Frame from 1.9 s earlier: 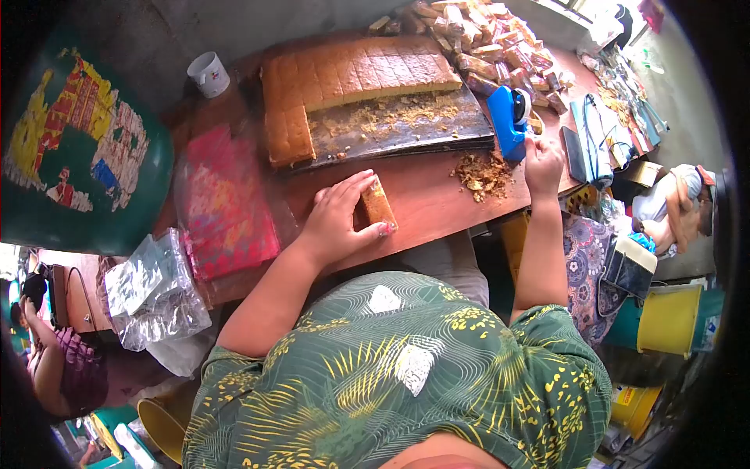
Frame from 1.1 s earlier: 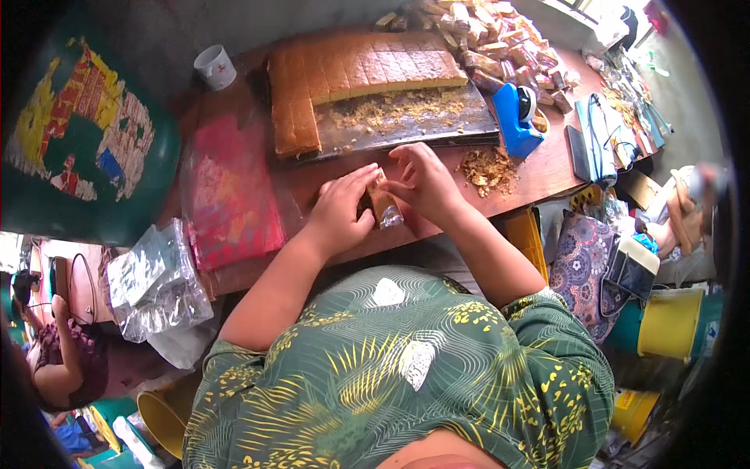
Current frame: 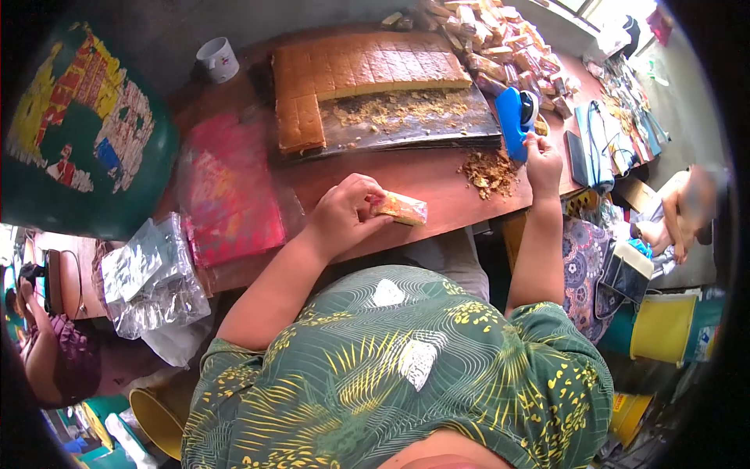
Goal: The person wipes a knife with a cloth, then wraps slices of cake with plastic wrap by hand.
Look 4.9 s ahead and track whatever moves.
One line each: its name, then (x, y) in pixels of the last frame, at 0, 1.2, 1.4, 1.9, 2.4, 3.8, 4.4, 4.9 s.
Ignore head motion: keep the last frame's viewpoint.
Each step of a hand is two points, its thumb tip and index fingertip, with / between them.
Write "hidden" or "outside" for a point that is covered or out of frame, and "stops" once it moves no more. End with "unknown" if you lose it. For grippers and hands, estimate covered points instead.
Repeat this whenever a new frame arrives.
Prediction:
wrapped cake slice: (398, 208) (400, 200) (411, 205) (407, 113) (397, 23) stops
golden cake slice: (309, 122) (309, 122) (309, 122) (309, 122) (331, 107) (383, 182) (391, 195) (383, 162)
clear plastic wrap sheet: hidden hidden hidden (232, 188) (231, 187) (364, 210) stops
left hand: (386, 220)/(380, 197) (384, 219)/(374, 198) (389, 220)/(377, 204) (245, 170)/(229, 168) (238, 168)/(231, 174) (361, 233)/(335, 192) (364, 244)/(337, 186) (369, 245)/(330, 182)
right hand: (529, 134)/(525, 142) (411, 197)/(434, 190) (401, 233)/(412, 215) (349, 102)/(358, 63) (343, 122)/(340, 79) (400, 204)/(395, 162) (415, 209)/(403, 176) (408, 182)/(402, 147)

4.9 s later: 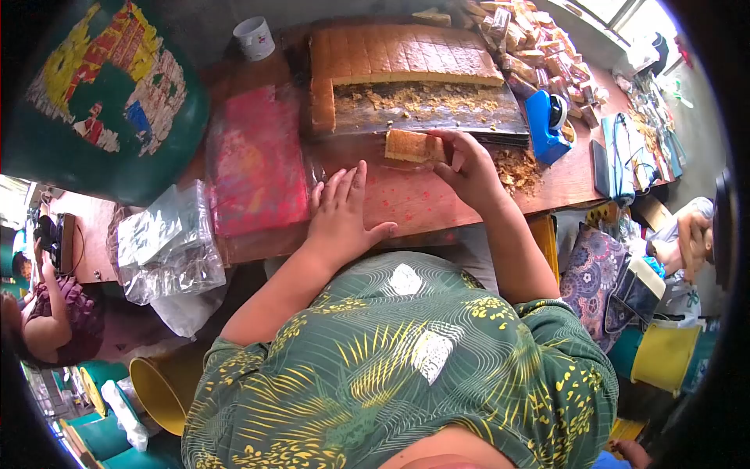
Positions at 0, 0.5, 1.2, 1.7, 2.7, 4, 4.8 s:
golden cake slice: (414, 148) (406, 175) (412, 178) (412, 178) (422, 179) stops
clear plastic wrap sheet: (393, 188) (387, 186) (408, 181) (425, 169) (433, 175) stops
white cloth with green print: hidden hidden hidden hidden hidden (648, 223) (627, 287)
left hand: (393, 228)/(360, 162) (391, 227)/(359, 161) (407, 136)/(398, 130) (418, 167)/(429, 139) (409, 181)/(412, 165) (407, 180)/(407, 174) (409, 179)/(406, 171)
right hand: (437, 170)/(434, 134) (425, 191)/(420, 160) (432, 237)/(426, 223) (430, 174)/(434, 163) (487, 162)/(497, 149) (699, 228)/(686, 199) (656, 284)/(648, 272)

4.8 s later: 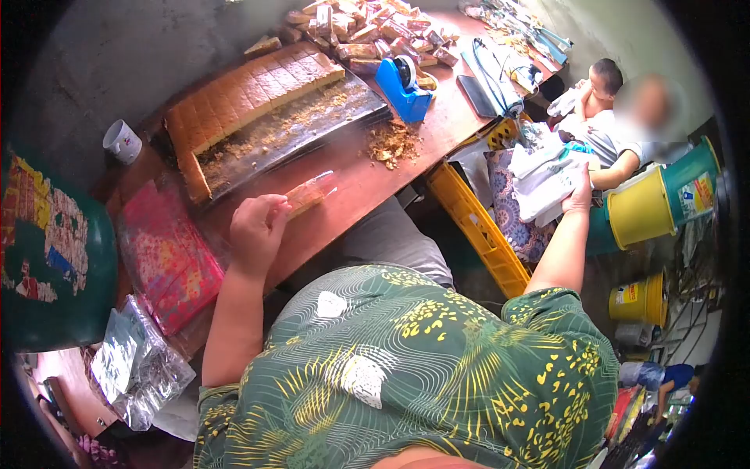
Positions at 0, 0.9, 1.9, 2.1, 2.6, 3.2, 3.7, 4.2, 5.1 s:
golden cake slice: (304, 197) (304, 196) (291, 209) (291, 211) (287, 211) (285, 214) (285, 211) (287, 205) (296, 215)
clear plastic wrap sheet: (308, 192) (308, 192) (291, 205) (291, 208) (286, 206) (283, 211) (282, 209) (285, 205) (295, 212)
white cloth with green print: (548, 182) (582, 85) (582, 85) (582, 85) (582, 85) (582, 85) hidden hidden hidden
left hand: (287, 206)/(281, 200) (287, 207)/(282, 202) (275, 214)/(269, 200) (253, 215)/(258, 215) (260, 222)/(254, 216) (254, 239)/(249, 229) (260, 231)/(249, 222) (272, 217)/(265, 193) (313, 234)/(281, 191)
right hand: (586, 161)/(572, 156) (551, 188)/(555, 195) (309, 198)/(305, 188) (311, 184)/(308, 183) (305, 198)/(304, 189) (321, 200)/(314, 194) (319, 201)/(309, 195) (310, 214)/(298, 204) (414, 80)/(420, 86)

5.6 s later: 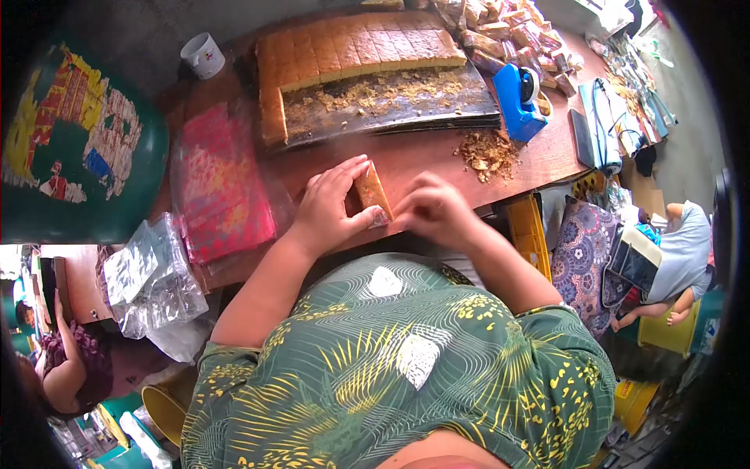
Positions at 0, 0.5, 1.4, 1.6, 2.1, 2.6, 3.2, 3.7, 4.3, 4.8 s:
golden cake slice: (373, 196) (383, 198) (394, 199) (360, 204) (411, 186) hidden hidden hidden hidden hidden
golden cake slice: (273, 117) (273, 117) (273, 117) (273, 117) (273, 117) (273, 117) (342, 86) (448, 115) (343, 182) (352, 195)
clear plastic wrap sheet: (373, 196) (383, 198) (394, 199) (360, 204) (411, 186) hidden hidden hidden hidden hidden
clear plastic wrap sheet: hidden hidden hidden hidden hidden (215, 180) (217, 179) (377, 185) (348, 190) (359, 186)
left hand: (377, 213)/(365, 163) (363, 205)/(365, 172) (380, 211)/(371, 190) (377, 215)/(361, 191) (369, 224)/(362, 202) (230, 182)/(218, 186) (221, 176)/(217, 180) (404, 213)/(397, 194) (344, 222)/(313, 180) (344, 148)/(326, 112)
right hand: (399, 220)/(403, 211) (483, 110)/(504, 89) (408, 173)/(409, 170) (352, 205)/(370, 196) (441, 204)/(435, 194) (284, 143)/(283, 99) (352, 91)/(360, 73) (473, 126)/(453, 108) (373, 192)/(359, 157) (395, 246)/(376, 228)

